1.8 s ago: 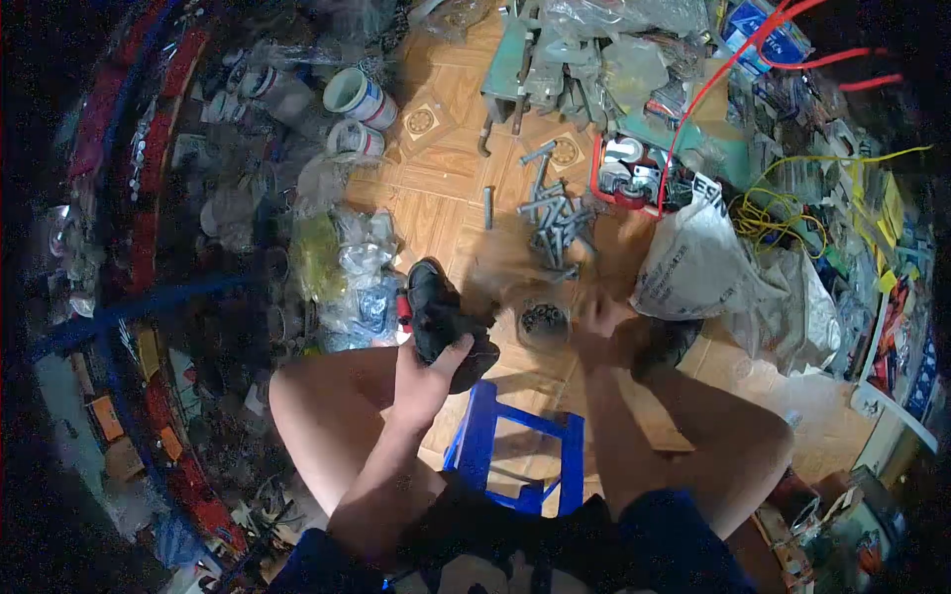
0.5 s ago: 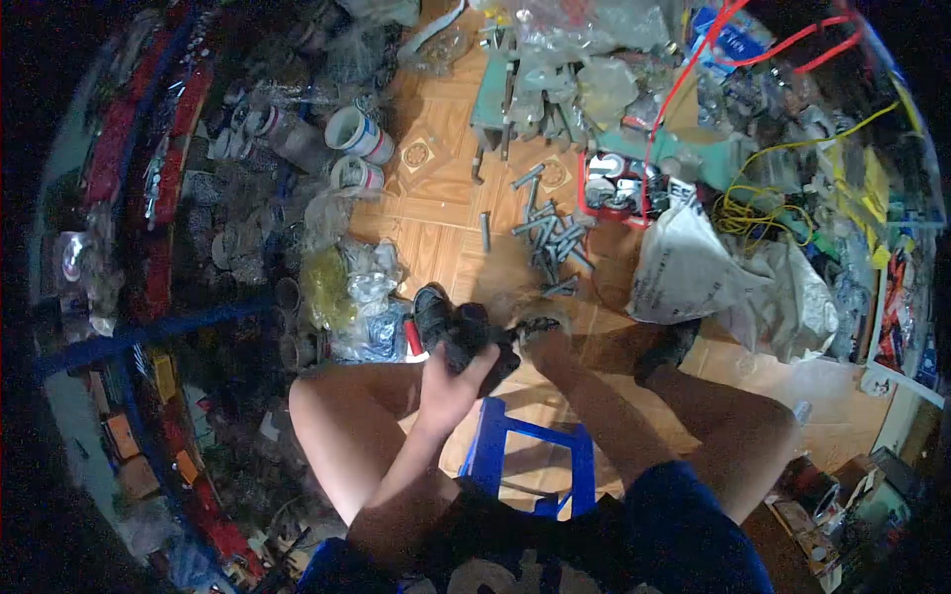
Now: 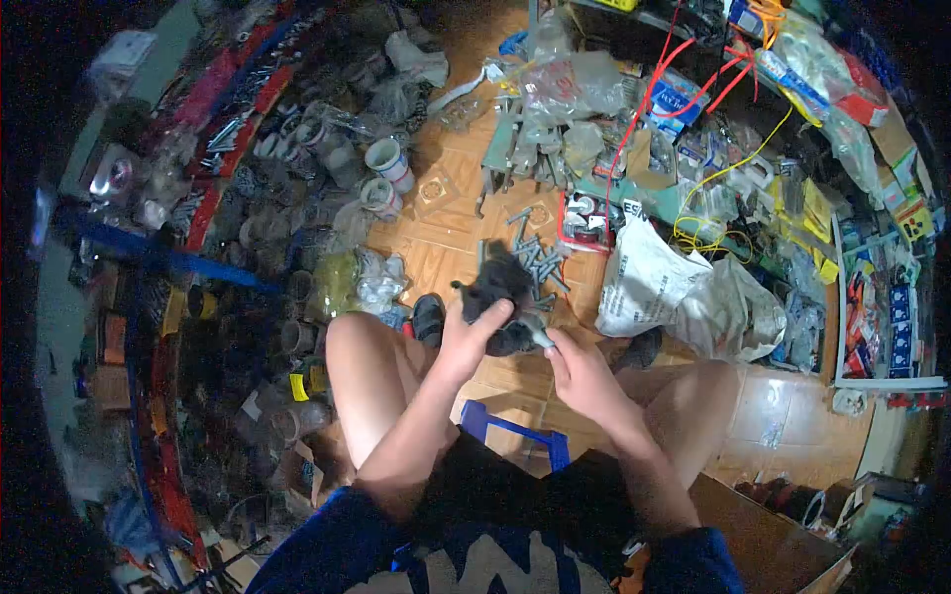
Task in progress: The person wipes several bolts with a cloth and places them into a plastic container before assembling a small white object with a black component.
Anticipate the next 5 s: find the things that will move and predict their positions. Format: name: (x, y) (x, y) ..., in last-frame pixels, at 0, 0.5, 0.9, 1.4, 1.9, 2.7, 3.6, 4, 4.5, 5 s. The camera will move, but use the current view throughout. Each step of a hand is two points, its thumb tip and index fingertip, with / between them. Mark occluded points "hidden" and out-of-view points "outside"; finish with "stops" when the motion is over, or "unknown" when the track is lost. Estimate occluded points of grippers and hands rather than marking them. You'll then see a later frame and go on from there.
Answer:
black cloth: (498, 290) (521, 339) (473, 331) (530, 369) (533, 409) (523, 412) (445, 329) (470, 303) (473, 286) (479, 291)
silver bolt: (541, 339) (545, 352) (533, 337) (551, 358) (540, 385) (554, 383) (591, 325) (543, 299) stops
left hand: (502, 299)/(507, 293) (530, 356)/(512, 346) (470, 318)/(472, 309) (523, 389)/(512, 380) (541, 432)/(548, 416) (532, 412)/(540, 407) (451, 315)/(450, 315) (473, 290)/(474, 292) (473, 279)/(474, 284) (485, 287)/(481, 289)
right hand: (550, 351)/(549, 332) (570, 378)/(566, 366) (556, 371)/(535, 385) (559, 384)/(561, 382) (552, 401)/(548, 381) (577, 390)/(567, 381) (617, 320)/(612, 331) (555, 296)/(561, 293) (528, 295)/(531, 289) (511, 339)/(513, 335)

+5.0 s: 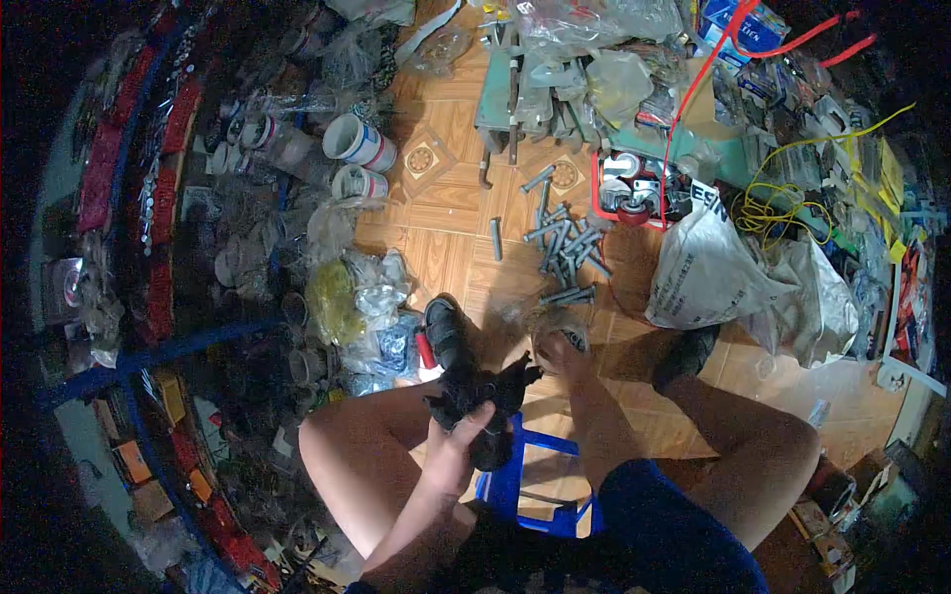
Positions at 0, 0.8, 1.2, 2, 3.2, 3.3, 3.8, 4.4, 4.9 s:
black cloth: (484, 404) (549, 456) (614, 539) (558, 525) (505, 484) (453, 471) (595, 525) (565, 545) (556, 513)
silver bolt: hidden (598, 466) (655, 490) (599, 518) (550, 501) (527, 508) (639, 427) (627, 500) (596, 501)
left hand: (491, 405)/(488, 390) (579, 476)/(556, 455) (619, 548)/(614, 538) (584, 534)/(577, 513) (504, 470)/(498, 457) (420, 453)/(429, 444) (583, 535)/(597, 521) (588, 548)/(583, 538) (557, 523)/(562, 507)
right hand: (544, 347)/(547, 339) (605, 470)/(590, 467) (644, 503)/(634, 494) (586, 531)/(581, 516) (553, 518)/(559, 505) (544, 527)/(548, 515) (596, 467)/(590, 456) (643, 508)/(642, 493) (604, 495)/(596, 508)

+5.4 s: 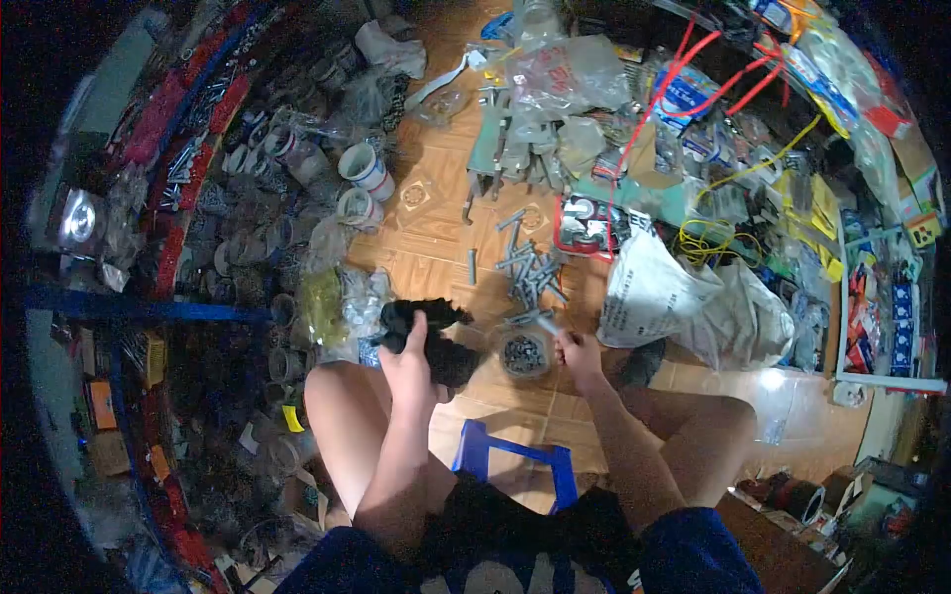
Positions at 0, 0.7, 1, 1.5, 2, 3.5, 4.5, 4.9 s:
black cloth: (431, 339) (458, 337) (460, 334) (482, 338) (500, 351) (518, 438) (512, 435) (510, 413)
silver bolt: (551, 327) (555, 302) (556, 294) stops
silver bolt: hidden hidden hidden hidden hidden (532, 406) (529, 473) (531, 458)
left hand: (422, 312)/(421, 314) (454, 319)/(450, 315) (462, 323)/(459, 318) (485, 326)/(484, 328) (522, 359)/(511, 354) (529, 422)/(529, 415) (526, 440)/(525, 434) (519, 406)/(515, 406)
right hand: (559, 333)/(555, 344) (525, 342)/(525, 336) (527, 342)/(520, 338) (510, 343)/(516, 342) (532, 378)/(535, 376) (569, 450)/(566, 444) (537, 479)/(537, 490) (533, 471)/(544, 470)

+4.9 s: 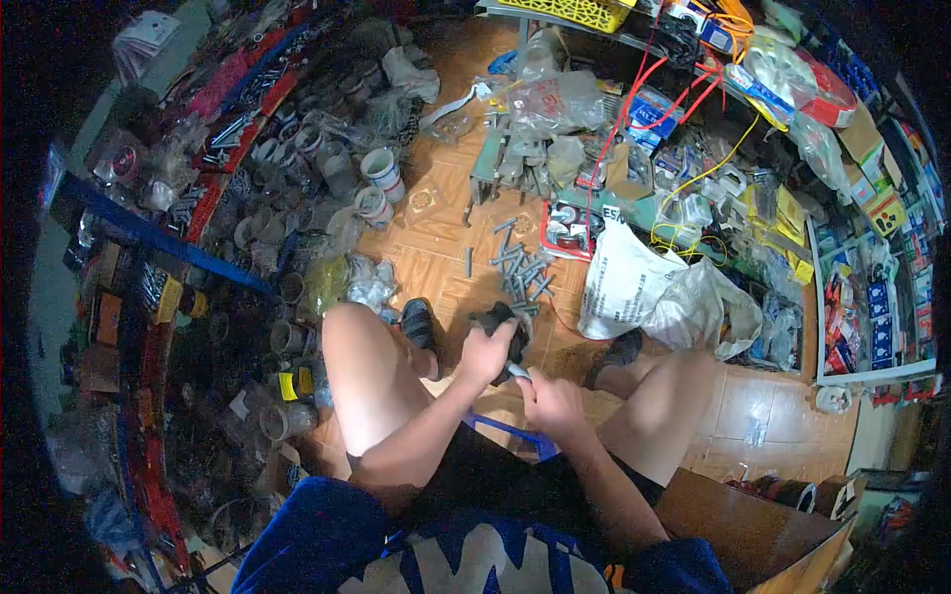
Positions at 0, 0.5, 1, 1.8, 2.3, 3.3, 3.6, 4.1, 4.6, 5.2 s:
black cloth: (501, 333) (426, 290) (440, 270) (471, 279) (483, 281) (562, 352) (559, 361) (556, 363) (552, 356) (549, 354)
silver bolt: (519, 371) (520, 345) (548, 304) hidden hidden hidden hidden hidden hidden hidden
left hand: (509, 321)/(505, 330) (403, 270)/(427, 270) (418, 249)/(437, 249) (456, 261)/(463, 270) (473, 263)/(477, 269) (569, 375)/(560, 361) (557, 370)/(549, 357) (554, 385)/(549, 370) (559, 378)/(551, 359) (559, 376)/(548, 362)
right hand: (520, 381)/(530, 386) (537, 355)/(526, 369) (548, 304)/(545, 314) (499, 336)/(501, 330) (502, 335)/(499, 321) (576, 374)/(582, 358) (576, 372)/(582, 356) (575, 370)/(581, 355) (578, 365)/(578, 343) (570, 363)/(574, 342)

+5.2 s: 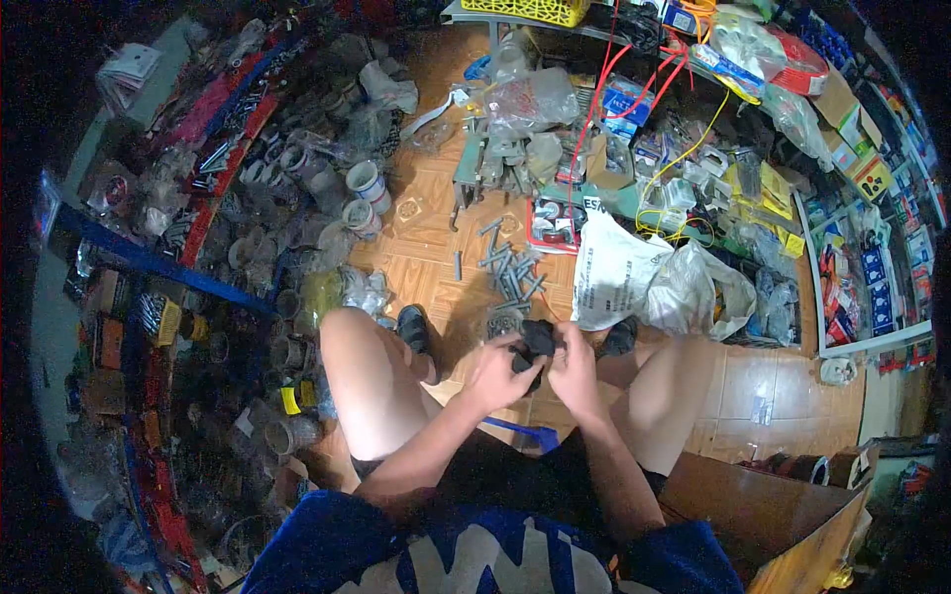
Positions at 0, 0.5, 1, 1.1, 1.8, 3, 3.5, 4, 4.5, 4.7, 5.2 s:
black cloth: (533, 342) (513, 340) (515, 345) (514, 344) (521, 361) (425, 265) (442, 261) (561, 358) (564, 357) (570, 362) (558, 357)
silver bolt: (559, 340) (582, 335) (583, 360) (574, 359) (564, 343) (535, 295) hidden hidden hidden hidden hidden
left hand: (544, 362)/(533, 350) (518, 339)/(520, 338) (518, 345)/(519, 339) (519, 344)/(520, 338) (539, 356)/(529, 363) (429, 253)/(428, 255) (451, 253)/(451, 258) (563, 366)/(558, 366) (496, 300)/(497, 295) (492, 312)/(491, 307) (482, 301)/(478, 297)
right hand: (557, 350)/(558, 328) (577, 346)/(588, 332) (589, 350)/(583, 350) (594, 342)/(584, 345) (585, 329)/(577, 328) (530, 300)/(530, 304) (530, 306)/(524, 299) (568, 358)/(559, 336) (574, 357)/(575, 358) (577, 364)/(579, 362) (561, 352)/(565, 357)

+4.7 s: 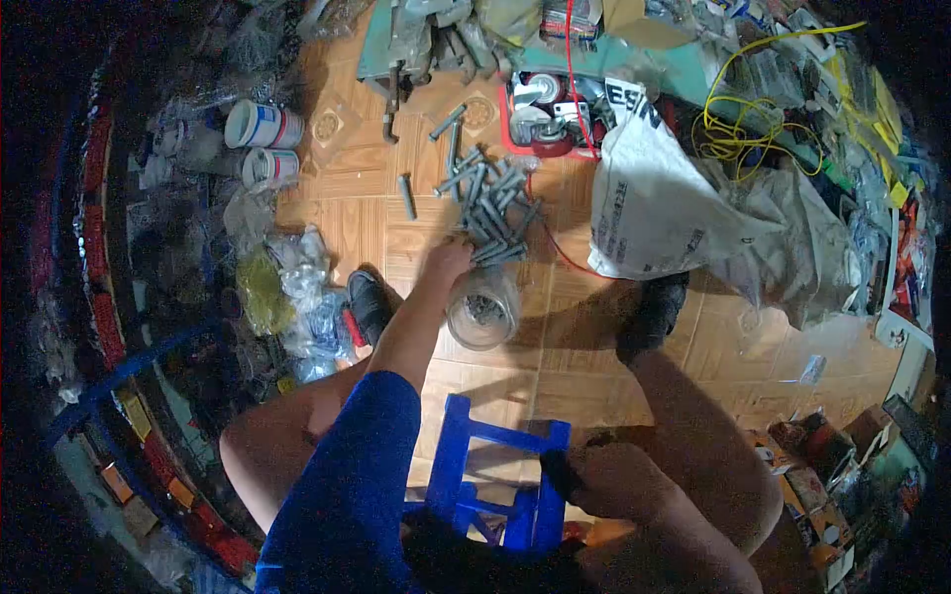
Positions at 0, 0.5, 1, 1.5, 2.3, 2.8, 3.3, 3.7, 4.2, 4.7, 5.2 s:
black cloth: (559, 474) (538, 468) (527, 477) (526, 468) (538, 460) (526, 463) (522, 458) (524, 460) (543, 450) (542, 451) (524, 442)
handful of silver bolts: (487, 251) (438, 286) (494, 318) hidden hidden hidden hidden hidden hidden hidden hidden
handful of silver bolts: hidden hidden hidden hidden (494, 229) (475, 293) (489, 315) hidden hidden hidden hidden
handful of silver bolts: hidden hidden hidden hidden hidden (507, 260) (507, 260) (507, 260) (525, 240) (512, 232) (499, 284)
left hand: (471, 256)/(469, 246) (425, 307)/(422, 293) (488, 326)/(483, 312) (484, 253)/(481, 246) (491, 234)/(490, 216) (461, 301)/(465, 280) (482, 314)/(484, 304) (496, 242)/(492, 233) (510, 262)/(508, 251) (506, 236)/(499, 229) (486, 286)/(486, 269)
right hand: (566, 489)/(575, 465) (540, 470)/(553, 459) (534, 482)/(548, 469) (529, 474)/(542, 459) (541, 467)/(552, 455) (535, 468)/(544, 452) (531, 472)/(538, 442) (530, 466)/(542, 450) (558, 462)/(555, 450) (556, 459)/(558, 451) (534, 459)/(539, 425)

